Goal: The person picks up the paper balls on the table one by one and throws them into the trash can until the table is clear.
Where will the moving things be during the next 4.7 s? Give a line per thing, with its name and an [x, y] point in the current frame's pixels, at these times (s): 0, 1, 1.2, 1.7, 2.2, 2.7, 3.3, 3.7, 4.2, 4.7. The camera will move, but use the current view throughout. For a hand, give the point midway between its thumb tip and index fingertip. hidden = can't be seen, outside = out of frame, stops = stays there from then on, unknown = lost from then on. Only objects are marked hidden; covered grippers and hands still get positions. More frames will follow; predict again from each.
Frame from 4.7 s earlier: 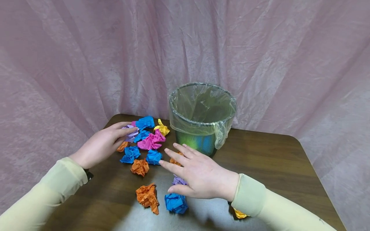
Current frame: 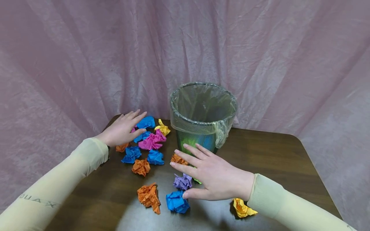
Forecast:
orange paper ball: [122, 148] [122, 148] [122, 148] [121, 150] [121, 152] [120, 154] [120, 155] [118, 155] [121, 146] [128, 142]
left hand: [145, 121] [126, 144] [126, 145] [126, 148] [125, 150] [122, 154] [122, 154] [120, 155] [122, 145] [129, 140]
right hand: [176, 179] [172, 189] [168, 191] [159, 191] unknown

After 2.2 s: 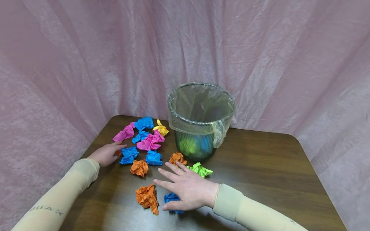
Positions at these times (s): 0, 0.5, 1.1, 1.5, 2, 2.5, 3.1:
orange paper ball: [119, 153] [118, 155] [118, 156] [116, 156] [119, 147] [126, 143] [133, 134]
left hand: [123, 151] [120, 155] [120, 155] [118, 156] [120, 146] [127, 141] [134, 134]

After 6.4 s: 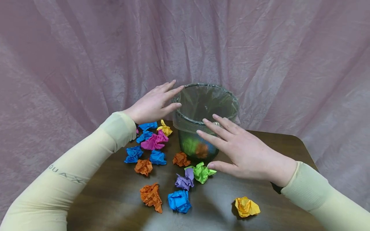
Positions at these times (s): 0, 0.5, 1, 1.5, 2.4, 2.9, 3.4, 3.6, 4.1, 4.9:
pink paper ball: [137, 132] [137, 132] [137, 132] [137, 132] [137, 132] [136, 133] [137, 140] [137, 141] [137, 142] [131, 135]
left hand: [180, 97] [160, 104] [142, 115] [136, 125] [135, 134] [132, 136] [132, 142] [131, 144] [135, 144] [122, 136]
right hand: [201, 148] [185, 175] [172, 184] [164, 180] unknown

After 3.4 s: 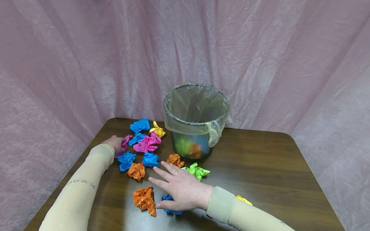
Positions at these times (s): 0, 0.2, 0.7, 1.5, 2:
pink paper ball: [124, 142] [124, 143] [124, 145] [115, 137] hidden
left hand: [124, 145] [123, 146] [127, 147] [113, 139] unknown

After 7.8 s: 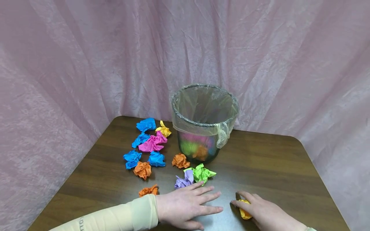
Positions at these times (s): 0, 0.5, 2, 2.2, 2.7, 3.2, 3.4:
yellow paper ball: [246, 209] [252, 203] [264, 163] [266, 157] [264, 132] [252, 119] hidden
right hand: [237, 209] [248, 204] [261, 165] [262, 159] [260, 133] [248, 121] unknown

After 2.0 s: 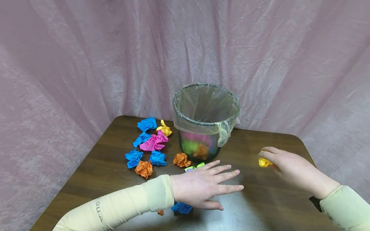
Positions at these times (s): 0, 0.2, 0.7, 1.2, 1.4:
yellow paper ball: [265, 162] [267, 156] [265, 131] [253, 117] hidden
right hand: [262, 164] [263, 157] [261, 132] [249, 119] unknown

